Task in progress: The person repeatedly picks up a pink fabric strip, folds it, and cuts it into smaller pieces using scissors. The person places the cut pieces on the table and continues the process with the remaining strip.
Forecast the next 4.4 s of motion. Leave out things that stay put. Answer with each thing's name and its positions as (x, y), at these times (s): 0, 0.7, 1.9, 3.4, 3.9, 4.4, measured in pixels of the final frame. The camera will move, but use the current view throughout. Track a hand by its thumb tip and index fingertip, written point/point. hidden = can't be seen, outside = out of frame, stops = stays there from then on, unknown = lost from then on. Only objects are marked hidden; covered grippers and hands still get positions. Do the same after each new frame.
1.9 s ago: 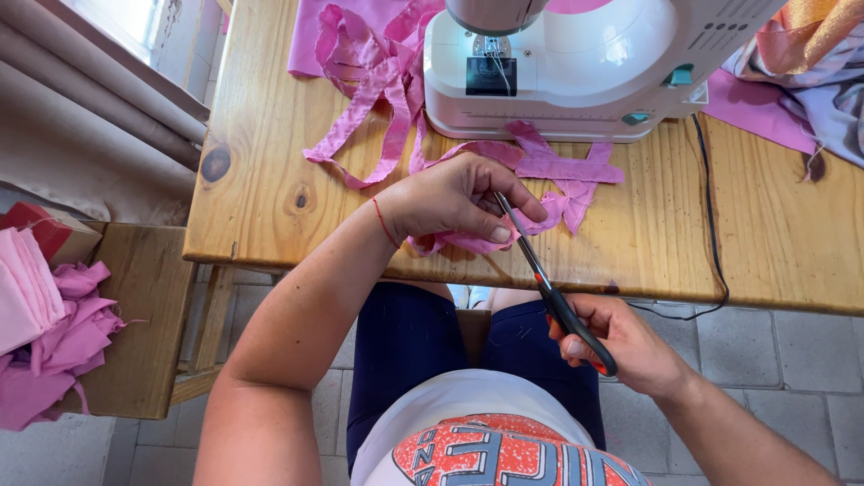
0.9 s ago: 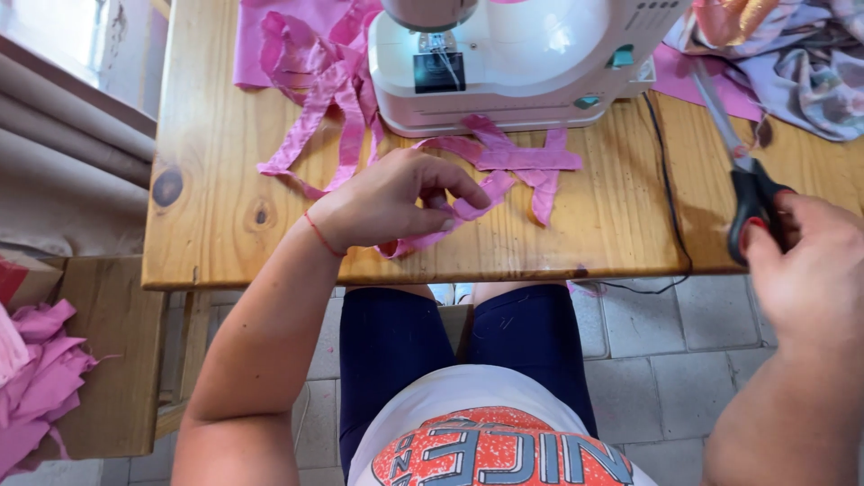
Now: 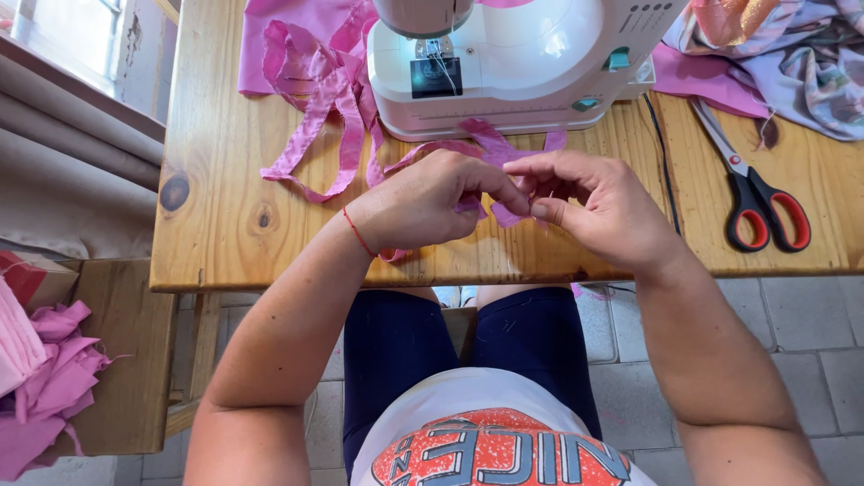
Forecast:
long pink fabric strip: (473, 207) (500, 158) (524, 170) (528, 159) (518, 159) (521, 179)
left hand: (471, 211)/(523, 214) (496, 166)/(510, 131) (531, 155)/(533, 133) (534, 163)/(524, 138) (508, 158)/(505, 126) (534, 186)/(525, 120)
right hand: (520, 207)/(507, 172) (549, 168)/(560, 156) (546, 154)/(558, 148) (532, 165)/(547, 158) (613, 141)/(633, 107) (539, 173)/(546, 163)

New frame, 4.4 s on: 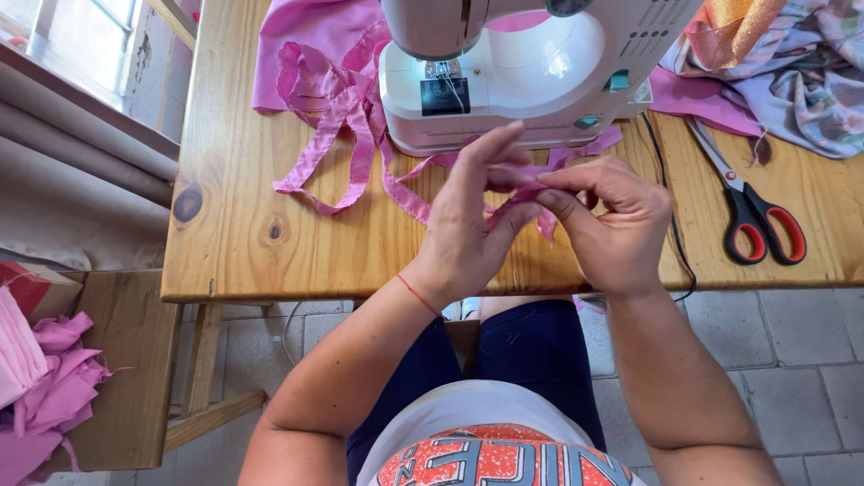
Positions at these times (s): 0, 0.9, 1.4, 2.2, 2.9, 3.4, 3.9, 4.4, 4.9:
black and red scissors: (737, 186) (737, 186) (737, 186) (737, 186) (737, 186) (737, 186) (737, 186) (731, 192) (742, 250)
long pink fabric strip: (520, 193) (520, 188) (522, 188) (526, 199) (532, 205) (529, 206) (516, 205) (486, 227) (475, 231)
left hand: (532, 201)/(523, 138) (509, 213)/(510, 206) (498, 202)/(512, 173) (500, 215)/(518, 204) (507, 230)/(521, 224) (487, 231)/(519, 228) (497, 234)/(515, 222) (477, 229)/(513, 210) (470, 228)/(512, 211)
right hand: (537, 188)/(543, 179) (608, 148)/(616, 144) (617, 146)/(621, 146) (609, 144)/(612, 145) (601, 145)/(606, 147) (602, 149)/(605, 150) (615, 165)/(618, 152) (739, 239)/(768, 220) (774, 306)/(780, 286)

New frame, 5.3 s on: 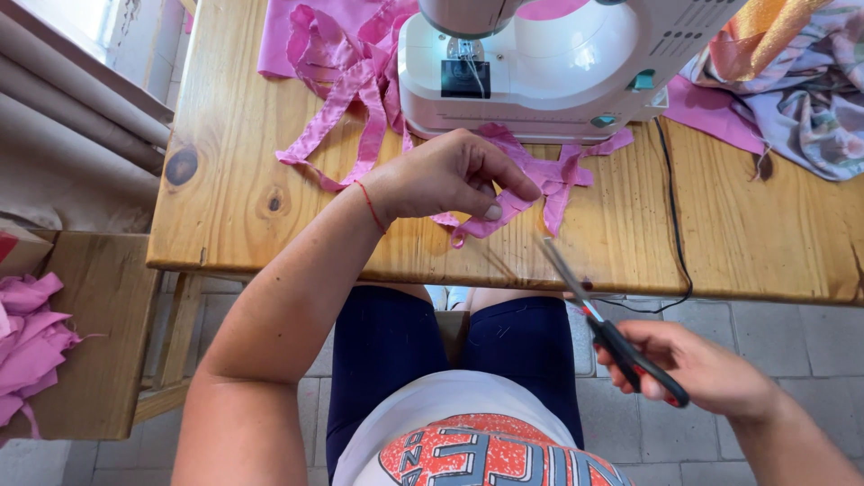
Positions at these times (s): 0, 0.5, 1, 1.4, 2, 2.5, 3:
black and red scissors: (595, 319) (568, 281) (564, 284) (580, 314) (674, 216) (671, 196) (671, 196)
long pink fabric strip: (491, 221) (482, 232) (480, 236) (473, 230) (468, 230) stops
left hand: (496, 214)/(534, 198) (496, 225)/(534, 211) (498, 231)/(533, 219) (466, 233)/(494, 230) (451, 235)/(434, 241) (439, 240)/(440, 234) (454, 238)/(466, 200)
right hand: (641, 392)/(604, 360) (616, 348)/(568, 321) (600, 340)/(575, 325) (609, 371)/(605, 353) (693, 273)/(723, 237) (515, 248)/(540, 216) (505, 238)/(525, 238)

